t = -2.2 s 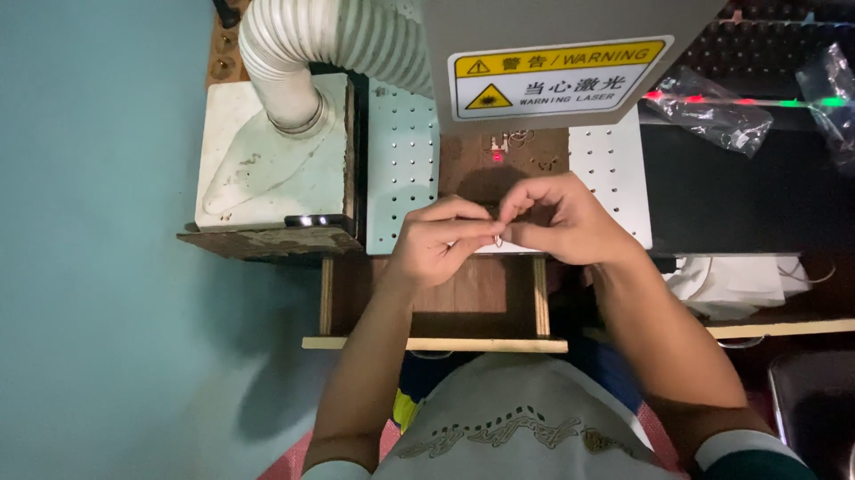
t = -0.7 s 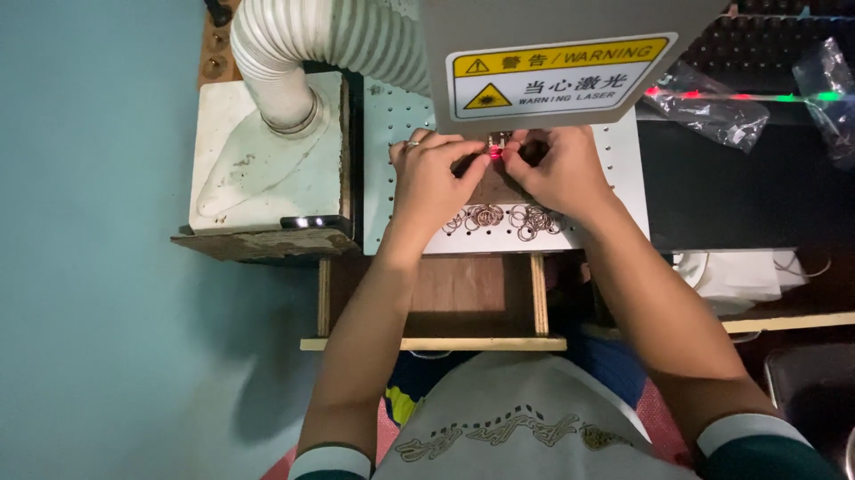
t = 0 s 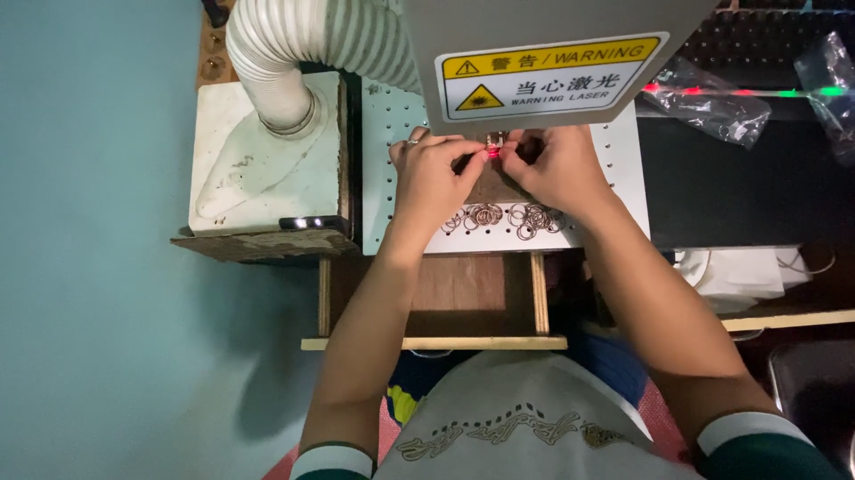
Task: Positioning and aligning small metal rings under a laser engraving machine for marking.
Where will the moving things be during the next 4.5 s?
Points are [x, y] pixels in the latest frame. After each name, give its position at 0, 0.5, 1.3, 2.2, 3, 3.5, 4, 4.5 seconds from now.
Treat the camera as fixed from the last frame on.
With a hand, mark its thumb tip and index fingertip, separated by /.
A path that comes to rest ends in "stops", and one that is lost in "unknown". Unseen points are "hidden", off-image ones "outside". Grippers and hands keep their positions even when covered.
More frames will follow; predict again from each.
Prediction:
left hand: [483, 156]/[482, 150] [451, 213]/[424, 152] [448, 212]/[433, 164] [447, 210]/[433, 165] [442, 209]/[431, 164] [444, 215]/[444, 166] [441, 212]/[448, 176] [456, 228]/[453, 212]
right hand: [506, 153]/[515, 147] [551, 204]/[568, 150] [552, 204]/[563, 157] [556, 209]/[565, 163] [568, 188]/[581, 150] [502, 157]/[501, 137] [515, 127]/[524, 118] [550, 105]/[552, 88]

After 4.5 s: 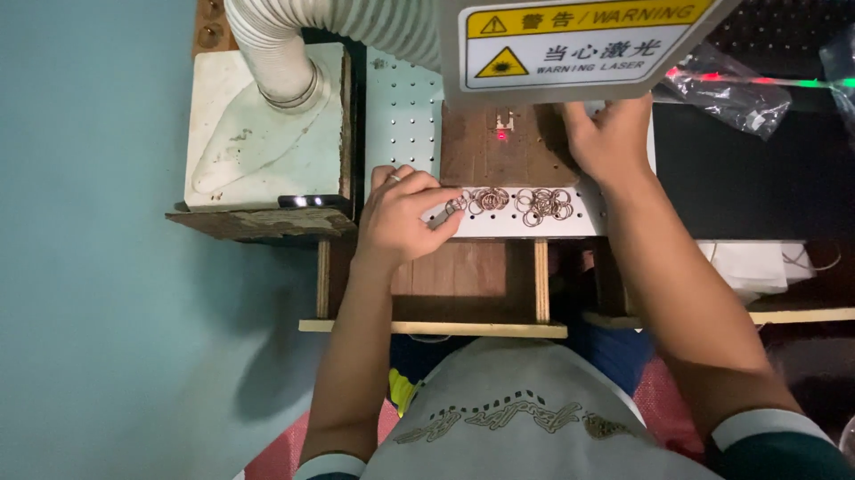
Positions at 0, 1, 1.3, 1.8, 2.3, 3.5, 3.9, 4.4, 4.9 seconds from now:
small metal ring: [458, 201] [495, 192] [512, 195] [507, 131] stops
left hand: [461, 212]/[459, 194] [495, 196]/[501, 202] [512, 212]/[506, 194] [492, 149]/[486, 130] [492, 140]/[493, 130] [476, 151]/[464, 133] [464, 199]/[435, 133] [455, 193]/[439, 138] [456, 192]/[439, 137]
right hand: [566, 84]/[569, 66] [502, 200]/[507, 193] [517, 193]/[523, 197] [527, 132]/[549, 122] [518, 132]/[536, 118] [541, 134]/[545, 126] [547, 193]/[572, 129] [552, 194]/[565, 131] [554, 193]/[565, 133]

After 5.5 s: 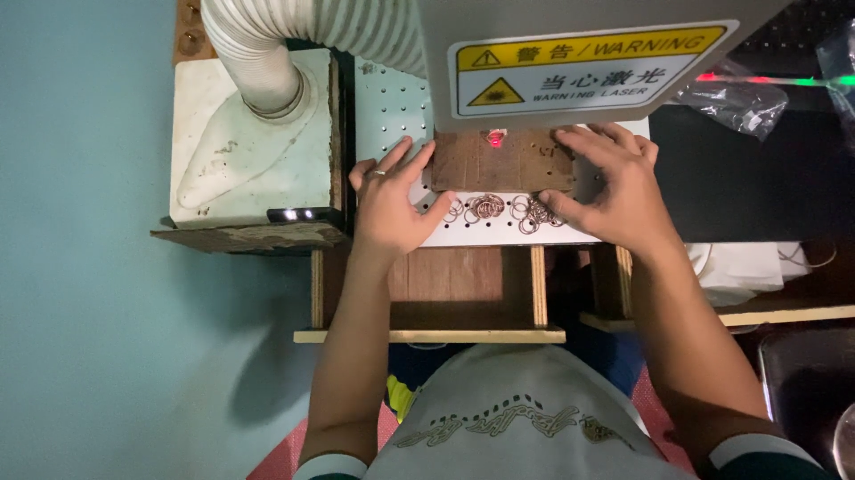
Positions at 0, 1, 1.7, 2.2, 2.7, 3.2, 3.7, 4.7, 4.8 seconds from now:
small metal ring: [496, 137] [496, 137] [496, 139] [512, 212] [543, 298] [558, 237] [536, 107] hidden hidden
left hand: [450, 199]/[432, 143] [447, 198]/[425, 143] [423, 178]/[414, 158] [504, 221]/[503, 208] [526, 296]/[528, 289] [518, 263]/[515, 256] [438, 214]/[435, 205] [464, 212]/[463, 206] [462, 213]/[466, 209]
right hand: [546, 199]/[558, 136] [555, 201]/[568, 135] [511, 146]/[509, 134] [516, 208]/[514, 208] [562, 297]/[605, 254] [560, 226]/[565, 231] [554, 100]/[559, 94] [568, 123]/[570, 130] [572, 130]/[572, 126]

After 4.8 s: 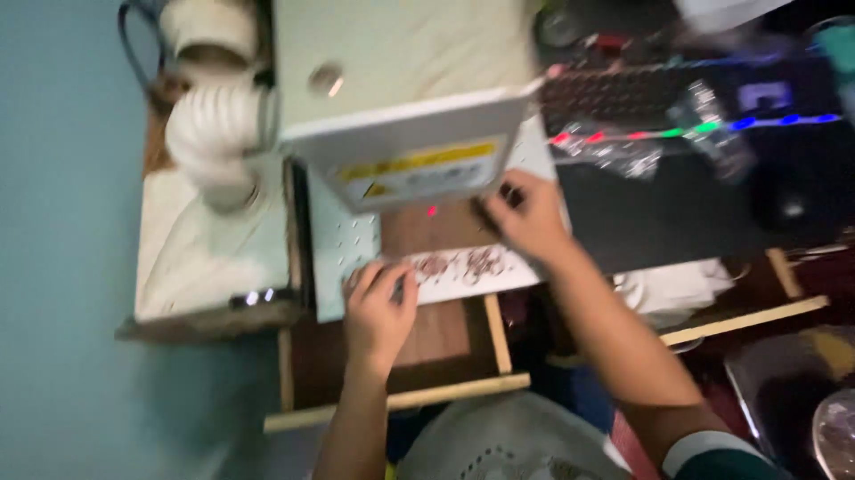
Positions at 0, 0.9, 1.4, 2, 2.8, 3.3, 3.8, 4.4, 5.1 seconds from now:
small metal ring: hidden hidden [393, 267] [432, 285] [426, 259] [428, 202] [426, 208] stops
left hand: [408, 274]/[410, 270] [408, 274]/[405, 272] [387, 269]/[387, 266] [437, 290]/[435, 287] [430, 264]/[419, 253] [407, 235]/[401, 230] [418, 214]/[414, 211] [417, 210]/[417, 206] [399, 260]/[367, 220]
right hand: [489, 192]/[488, 189] [476, 192]/[492, 213] [489, 186]/[492, 191] [439, 289]/[435, 281] [428, 257]/[428, 262] [447, 202]/[448, 197] [437, 202]/[448, 200] [434, 199]/[441, 197] [479, 238]/[488, 196]

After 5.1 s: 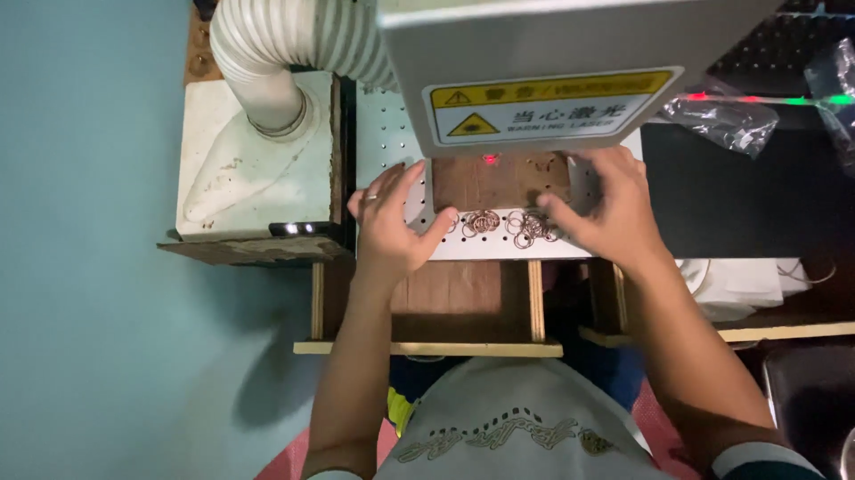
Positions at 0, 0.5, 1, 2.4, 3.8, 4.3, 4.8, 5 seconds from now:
small metal ring: hidden hidden hidden hidden [448, 222] [447, 221] [471, 221] [485, 238]
left hand: [452, 214]/[423, 165] [455, 216]/[428, 171] [451, 215]/[427, 171] [450, 215]/[427, 174] [429, 224]/[434, 222] [447, 223]/[449, 227] [460, 224]/[462, 223] [477, 246]/[479, 229]
right hand: [545, 203]/[563, 156] [542, 213]/[555, 169] [541, 215]/[555, 168] [543, 218]/[559, 172] [525, 155]/[528, 135] [533, 133]/[537, 126] [500, 222]/[500, 208] [490, 238]/[491, 231]

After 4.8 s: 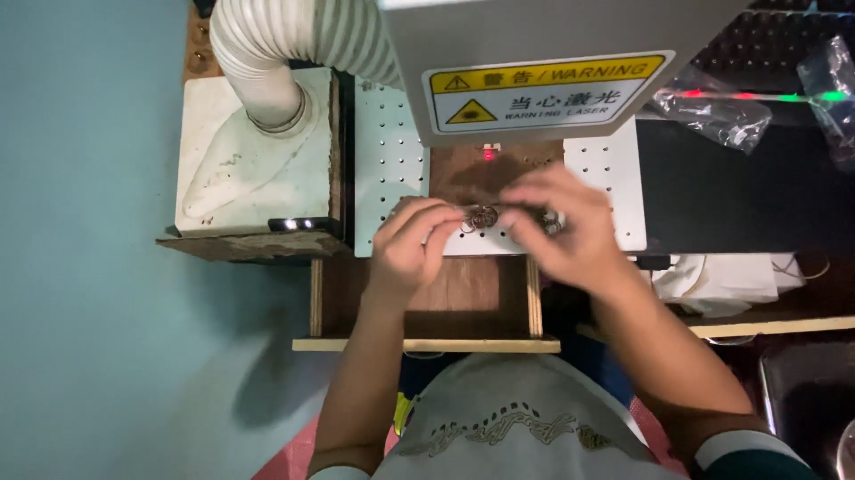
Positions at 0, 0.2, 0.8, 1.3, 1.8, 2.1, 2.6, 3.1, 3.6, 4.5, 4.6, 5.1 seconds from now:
small metal ring: [470, 215] [484, 230] [492, 246] [494, 187] [489, 155] stops
left hand: [459, 218]/[461, 217] [476, 238]/[478, 221] [488, 247]/[492, 243] [486, 201]/[484, 182] [478, 161]/[481, 151] [480, 151]/[480, 149] [480, 151]/[480, 150] [461, 175]/[449, 156] [450, 205]/[424, 159] stops
right hand: [499, 216]/[499, 201] [489, 230]/[490, 223] [492, 242]/[492, 233] [502, 190]/[506, 187] [502, 154]/[505, 148] [495, 153]/[506, 149] [494, 150]/[502, 145] [529, 148]/[533, 134] [536, 207]/[545, 164] stops

